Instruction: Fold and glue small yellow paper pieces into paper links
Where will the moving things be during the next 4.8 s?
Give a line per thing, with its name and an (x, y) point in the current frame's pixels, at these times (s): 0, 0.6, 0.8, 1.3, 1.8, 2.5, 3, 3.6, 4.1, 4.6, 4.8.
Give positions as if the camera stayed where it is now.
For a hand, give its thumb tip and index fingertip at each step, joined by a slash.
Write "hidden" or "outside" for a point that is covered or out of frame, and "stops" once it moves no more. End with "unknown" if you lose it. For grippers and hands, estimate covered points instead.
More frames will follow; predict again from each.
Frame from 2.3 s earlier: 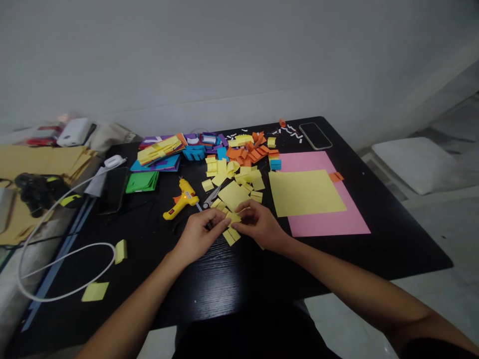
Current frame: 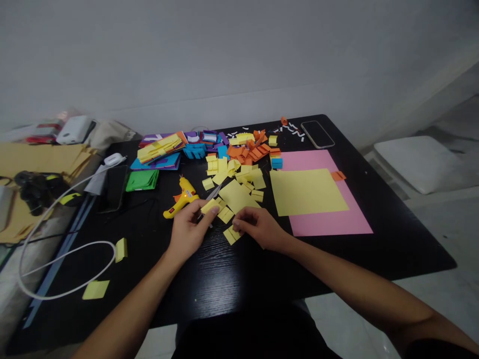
small folded yellow paper piece: (210, 207) (215, 210) (216, 210) (217, 211) (218, 212) (224, 217) (230, 217) stops
left hand: (219, 209)/(219, 211) (222, 212)/(223, 213) (222, 212)/(222, 214) (223, 214)/(222, 216) (225, 215)/(224, 216) (232, 220)/(229, 222) (233, 222)/(227, 229) stops
right hand: (230, 223)/(234, 226) (230, 222)/(232, 223) (230, 224)/(232, 225) (230, 230)/(235, 222) (236, 214)/(236, 213) (231, 222)/(235, 223) (232, 221)/(236, 221) (233, 218)/(238, 219) (232, 218)/(237, 220) (233, 218)/(237, 219) (234, 216)/(234, 215)

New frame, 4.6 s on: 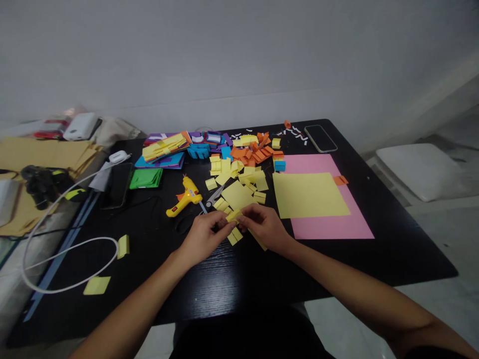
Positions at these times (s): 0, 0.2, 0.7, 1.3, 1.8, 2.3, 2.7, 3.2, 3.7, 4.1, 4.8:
small folded yellow paper piece: (234, 215) (233, 214) (234, 216) (235, 219) (234, 217) (236, 216) (240, 211) (242, 207) (247, 200) (245, 201) (248, 197)
yellow hot glue gun: (186, 197) (186, 197) (186, 197) (186, 197) (186, 197) (186, 197) (190, 192) (195, 187) (216, 210) (217, 211) (219, 214)
left hand: (235, 222)/(226, 232) (234, 220)/(227, 230) (233, 220)/(229, 227) (235, 223)/(227, 233) (235, 222)/(227, 231) (235, 223)/(233, 225) (198, 200)/(201, 195) (194, 197)/(192, 188) (219, 218)/(219, 217) (222, 218)/(217, 222) (222, 220)/(216, 224)
right hand: (235, 218)/(239, 219) (237, 216)/(236, 215) (236, 218)/(239, 217) (236, 219)/(238, 218) (236, 217)/(241, 215) (238, 218)/(240, 216) (238, 214)/(244, 212) (241, 208)/(246, 207) (244, 204)/(248, 201) (243, 206)/(248, 203) (248, 201)/(251, 197)

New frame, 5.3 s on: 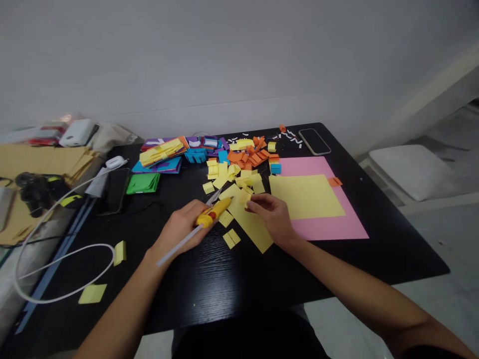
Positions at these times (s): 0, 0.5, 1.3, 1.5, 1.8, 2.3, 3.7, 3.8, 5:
small folded yellow paper piece: (245, 200) (242, 205) (234, 219) stops
yellow hot glue gun: (212, 214) (186, 197) (180, 200) stops
left hand: (213, 219)/(211, 216) (178, 207)/(176, 195) (230, 221)/(229, 228) (232, 222)/(229, 229) (233, 223)/(229, 228) (233, 225)/(223, 236) stops
right hand: (246, 202)/(251, 200) (244, 206)/(249, 204) (231, 227)/(236, 217) (230, 229)/(235, 218) (229, 229)/(234, 219) (232, 225)/(235, 215) (233, 221)/(234, 229) stops

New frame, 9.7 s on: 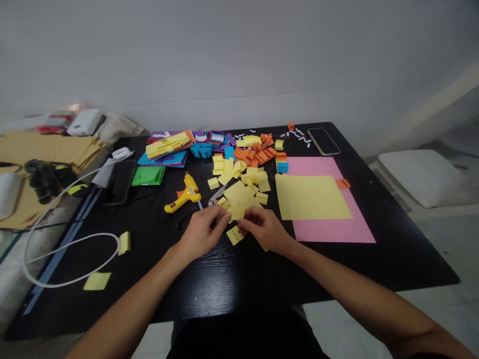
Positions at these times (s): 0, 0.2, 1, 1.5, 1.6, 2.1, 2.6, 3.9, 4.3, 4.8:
small folded yellow paper piece: (236, 212) (236, 213) (234, 211) (227, 208) (227, 208) hidden hidden (225, 223) hidden hidden
long yellow paper strip: (243, 200) (243, 200) (243, 200) (243, 200) (245, 212) (252, 216) (237, 250) (224, 256) (231, 257) (222, 244)
left hand: (229, 215)/(226, 224) (230, 215)/(227, 224) (229, 216)/(223, 226) (224, 214)/(218, 223) (224, 213)/(217, 224) (225, 212)/(221, 220) (225, 212)/(232, 215) (242, 233)/(238, 228) (238, 234)/(243, 227) (218, 202)/(237, 227)
right hand: (236, 221)/(243, 227) (235, 221)/(243, 226) (235, 219)/(241, 224) (249, 211)/(250, 198) (250, 210)/(250, 197) (255, 201)/(257, 192) (236, 223)/(240, 212) (230, 236)/(244, 235) (238, 221)/(246, 217) (246, 207)/(248, 212)

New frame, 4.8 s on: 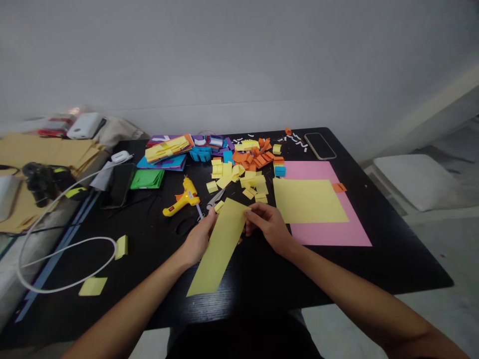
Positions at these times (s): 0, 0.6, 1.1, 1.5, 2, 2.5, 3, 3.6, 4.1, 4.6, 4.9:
long yellow paper strip: (220, 247) (216, 269) (213, 271) (217, 276) (212, 275) (211, 278) (208, 278) (206, 278) (208, 277) (206, 278) (206, 281)
left hand: (216, 206)/(236, 230) (243, 233)/(244, 241) (241, 232)/(241, 240) (237, 225)/(221, 237) (240, 226)/(228, 234) (239, 227)/(228, 234) (237, 222)/(230, 232) (238, 225)/(232, 232) (236, 224)/(234, 232) (237, 227)/(232, 234) (238, 229)/(233, 234)
right hand: (244, 211)/(247, 215) (237, 225)/(241, 227) (238, 220)/(242, 226) (236, 224)/(242, 230) (237, 224)/(239, 227) (236, 226)/(236, 222) (235, 227)/(235, 221) (235, 228)/(236, 223) (235, 229)/(235, 222) (235, 231)/(235, 226) (234, 232)/(234, 228)

